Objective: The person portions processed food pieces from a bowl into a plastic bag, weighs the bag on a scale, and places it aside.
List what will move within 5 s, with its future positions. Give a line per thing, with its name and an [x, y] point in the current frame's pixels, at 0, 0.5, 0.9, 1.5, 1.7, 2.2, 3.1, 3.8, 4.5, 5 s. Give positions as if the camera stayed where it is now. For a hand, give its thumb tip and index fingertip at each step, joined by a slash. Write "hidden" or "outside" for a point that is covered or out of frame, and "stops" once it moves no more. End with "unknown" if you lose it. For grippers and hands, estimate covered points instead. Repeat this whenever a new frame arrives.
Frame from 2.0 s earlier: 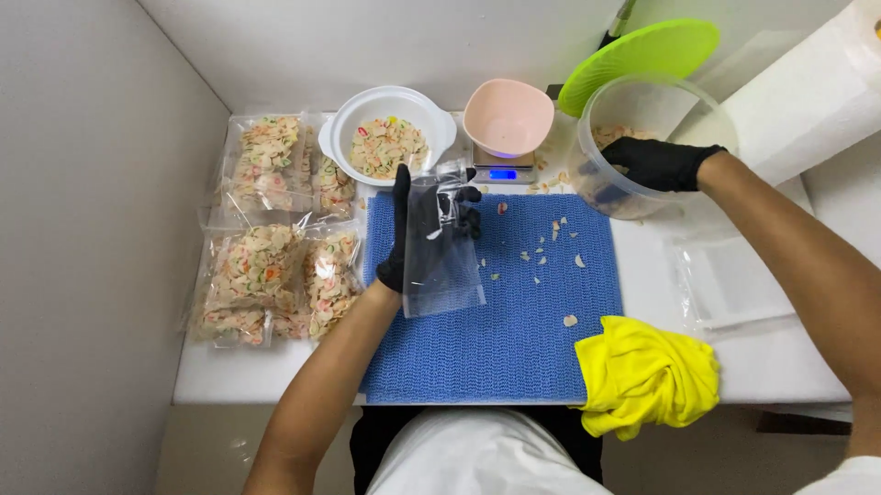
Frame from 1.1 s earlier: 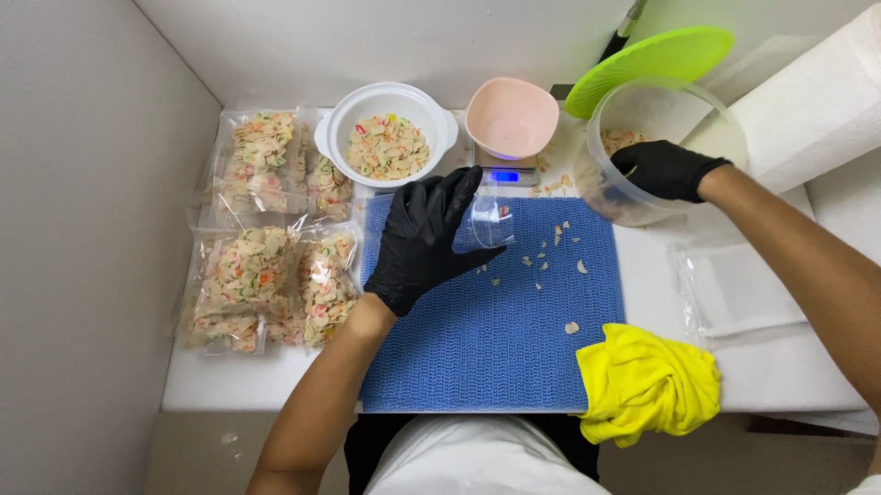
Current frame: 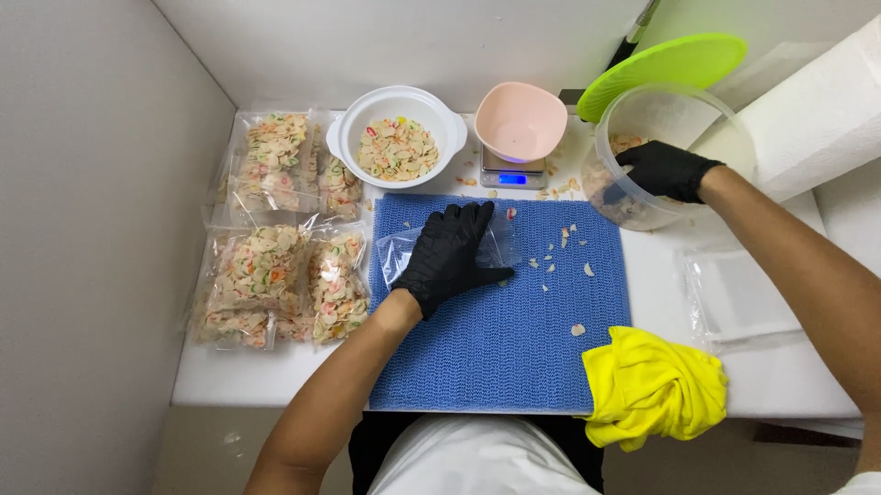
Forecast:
clear plastic bag: [447, 250] [464, 259] stops
left hand: [506, 276]/[491, 202] [523, 297]/[515, 223] [524, 300]/[517, 225] stops
right hand: [602, 197]/[598, 181] [650, 144]/[654, 109] [554, 104]/[556, 75] [427, 111]/[423, 95] [373, 175]/[372, 127] [391, 154]/[383, 134] [514, 104]/[507, 82] [628, 197]/[633, 205] [596, 194]/[592, 177] [631, 189]/[624, 173]

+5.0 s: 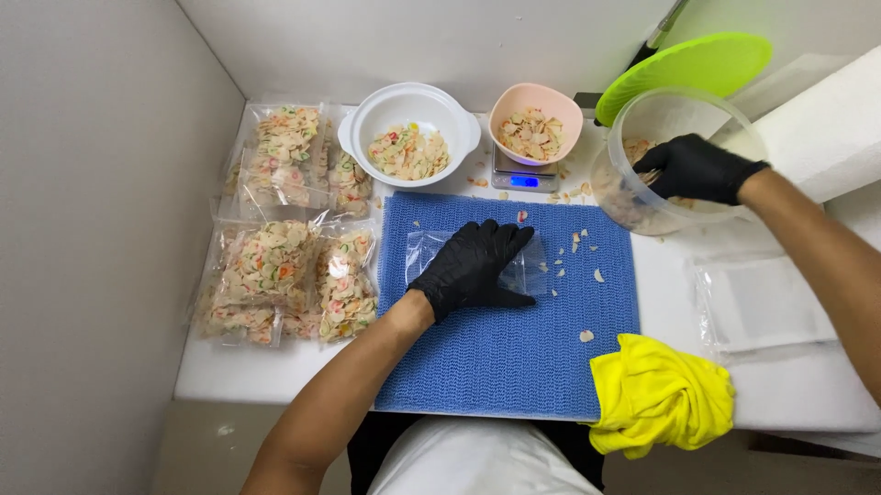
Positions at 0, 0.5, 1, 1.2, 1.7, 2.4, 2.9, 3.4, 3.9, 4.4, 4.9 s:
right hand: [641, 194]/[634, 178] [645, 103]/[632, 82] [530, 88]/[522, 57] [453, 104]/[452, 92] [412, 175]/[387, 141] [413, 161]/[406, 152] [439, 104]/[428, 80] [534, 111]/[529, 77] [661, 121]/[687, 136] [630, 185]/[620, 170] [617, 169]/[605, 174]

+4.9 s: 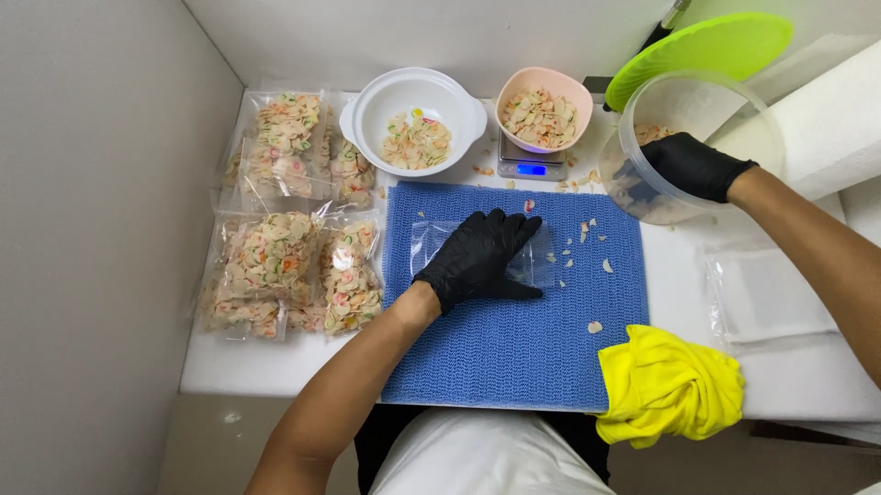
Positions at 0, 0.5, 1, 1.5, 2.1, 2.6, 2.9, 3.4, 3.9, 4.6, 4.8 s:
left hand: [541, 298]/[539, 221] [541, 298]/[540, 222] [540, 299]/[539, 221] [539, 287]/[540, 218] [535, 323]/[548, 243] [534, 317]/[542, 246] stops
right hand: [626, 157]/[614, 162] [692, 118]/[688, 99] [553, 96]/[550, 64] [587, 155]/[599, 116] [531, 206]/[535, 201] [532, 122]/[536, 99] [538, 107]/[543, 91] [543, 62]/[546, 51] [536, 76]/[534, 80] [546, 78]/[549, 68] [554, 72]/[559, 65]

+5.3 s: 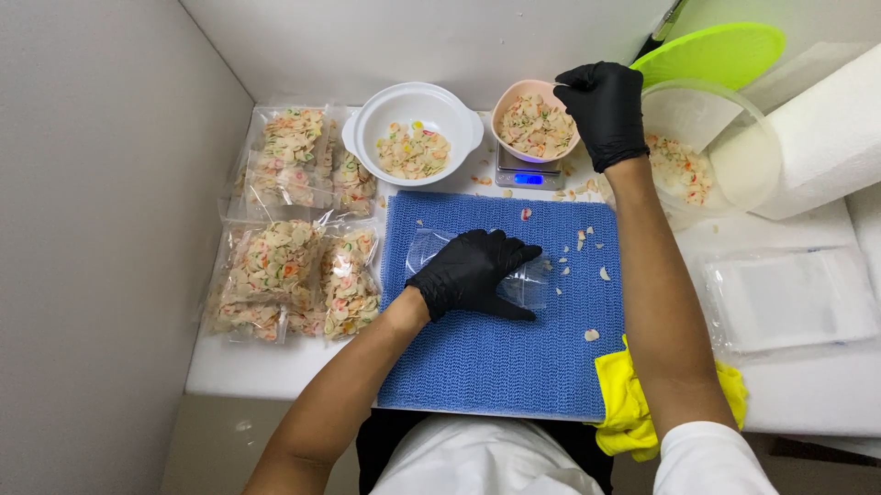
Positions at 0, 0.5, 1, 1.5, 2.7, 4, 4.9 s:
clear plastic bag: [479, 269] [481, 271] [477, 265] [409, 240] [421, 215] [463, 224] [487, 232]
pink bowl: [534, 121] [534, 121] [531, 115] [546, 104] [526, 244] stops
left hand: [532, 319]/[540, 251] [533, 323]/[542, 254] [531, 314]/[540, 242] [424, 278]/[429, 199] [431, 211]/[416, 141] [504, 239]/[481, 154] [510, 248]/[501, 183]
right hand: [554, 87]/[559, 80] [513, 92]/[517, 75] [507, 155]/[517, 145] [518, 166]/[530, 158] [493, 180]/[513, 187] [508, 247]/[508, 230] [531, 195]/[530, 190]

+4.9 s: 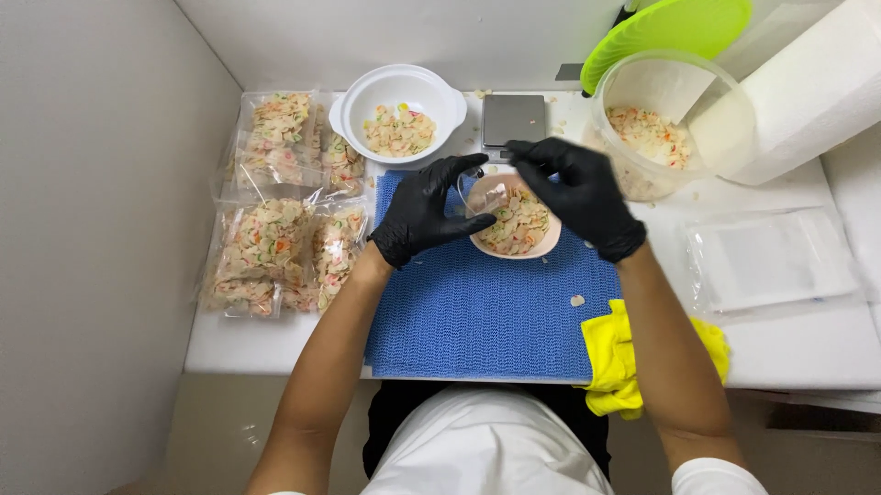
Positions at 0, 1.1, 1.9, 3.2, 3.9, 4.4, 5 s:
right hand: [512, 163]/[510, 157] [512, 209]/[508, 196] [518, 196]/[516, 182] [509, 218]/[504, 210] [502, 223]/[501, 219] [512, 208]/[508, 196] [501, 204]/[501, 191]

